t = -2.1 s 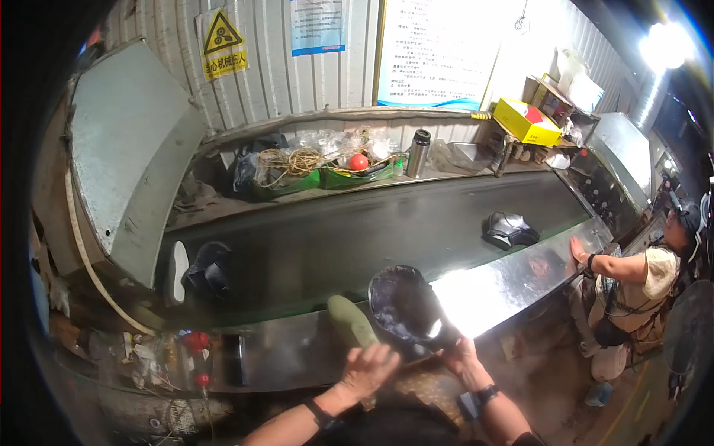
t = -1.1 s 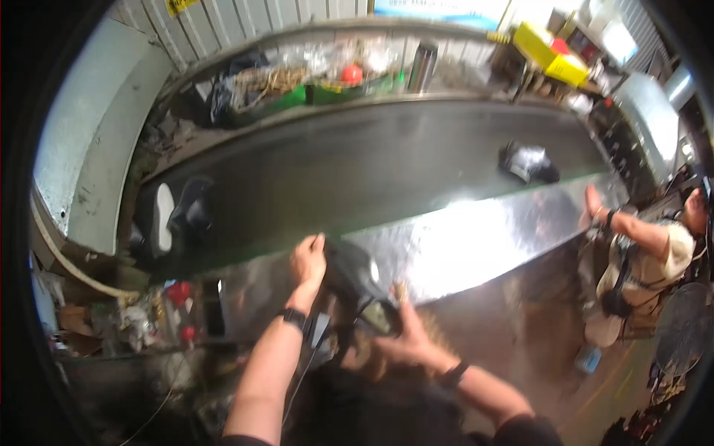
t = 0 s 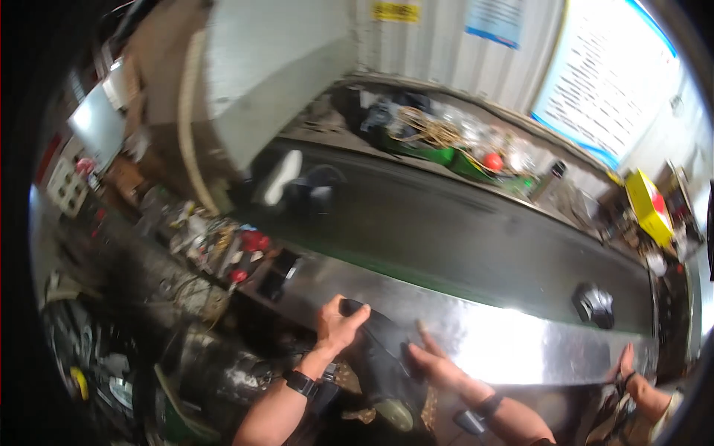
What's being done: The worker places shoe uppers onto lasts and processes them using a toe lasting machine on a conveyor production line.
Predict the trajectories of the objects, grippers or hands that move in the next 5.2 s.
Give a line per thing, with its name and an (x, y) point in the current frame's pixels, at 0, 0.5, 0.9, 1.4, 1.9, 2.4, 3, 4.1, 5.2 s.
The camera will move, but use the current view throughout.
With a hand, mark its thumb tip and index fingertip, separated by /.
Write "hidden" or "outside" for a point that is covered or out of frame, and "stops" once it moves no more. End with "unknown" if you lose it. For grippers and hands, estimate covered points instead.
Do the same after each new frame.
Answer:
black leather shoe upper: (382, 355) (166, 444) hidden (113, 418) (120, 414) stops
pale green shoe last: (393, 410) outside outside (151, 438) (155, 434) stops
left hand: (367, 307)/(355, 309) (143, 394)/(154, 390) (123, 439)/(118, 430) (137, 424)/(139, 413) (151, 423)/(153, 414) (153, 418)/(158, 416) (148, 415)/(152, 411) (153, 416)/(156, 413) (145, 415)/(149, 412)
right hand: (411, 347)/(419, 330) (205, 408)/(205, 388) (151, 428)/(150, 414) (143, 398)/(145, 385) (145, 397)/(150, 392) (146, 390)/(148, 384) stops

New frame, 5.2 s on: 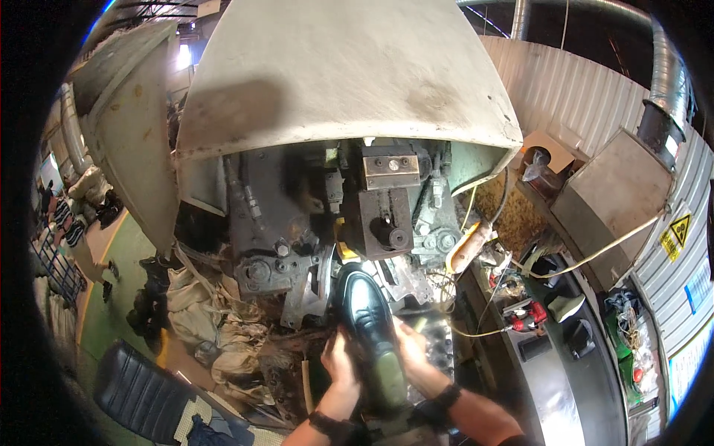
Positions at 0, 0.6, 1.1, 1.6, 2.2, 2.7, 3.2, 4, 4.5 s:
pale green shoe last: (389, 377) (382, 376) (378, 379) (384, 380) (369, 366) hidden hidden hidden hidden
black leather shoe upper: (579, 337) (579, 337) (579, 337) (579, 337) (579, 337) (579, 337) (579, 337) (626, 384) (639, 438)
right hand: (393, 321)/(386, 317) (390, 322)/(387, 319) (389, 322)/(386, 319) (391, 319)/(385, 317) (499, 387)/(502, 374) outside (530, 436)/(549, 422) outside outside

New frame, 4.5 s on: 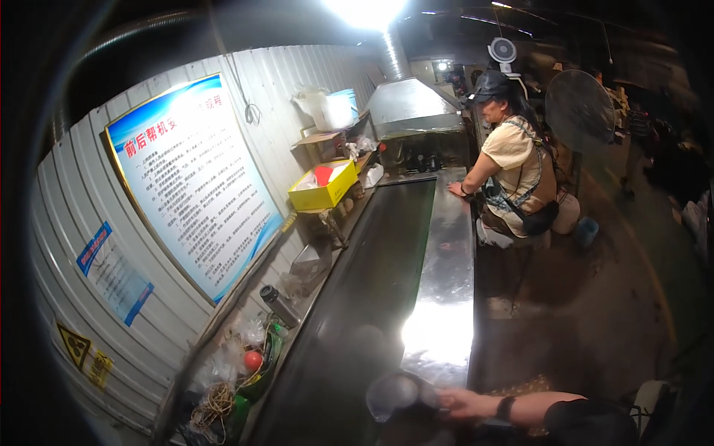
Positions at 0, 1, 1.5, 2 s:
black leather shoe upper: (402, 399) (416, 393) (427, 385) (424, 439)
left hand: outside outside (421, 444)/(418, 445) (372, 443)/(374, 437)
right hand: (430, 398)/(430, 388) (449, 382)/(442, 374) (476, 355)/(469, 366) (477, 434)/(455, 422)

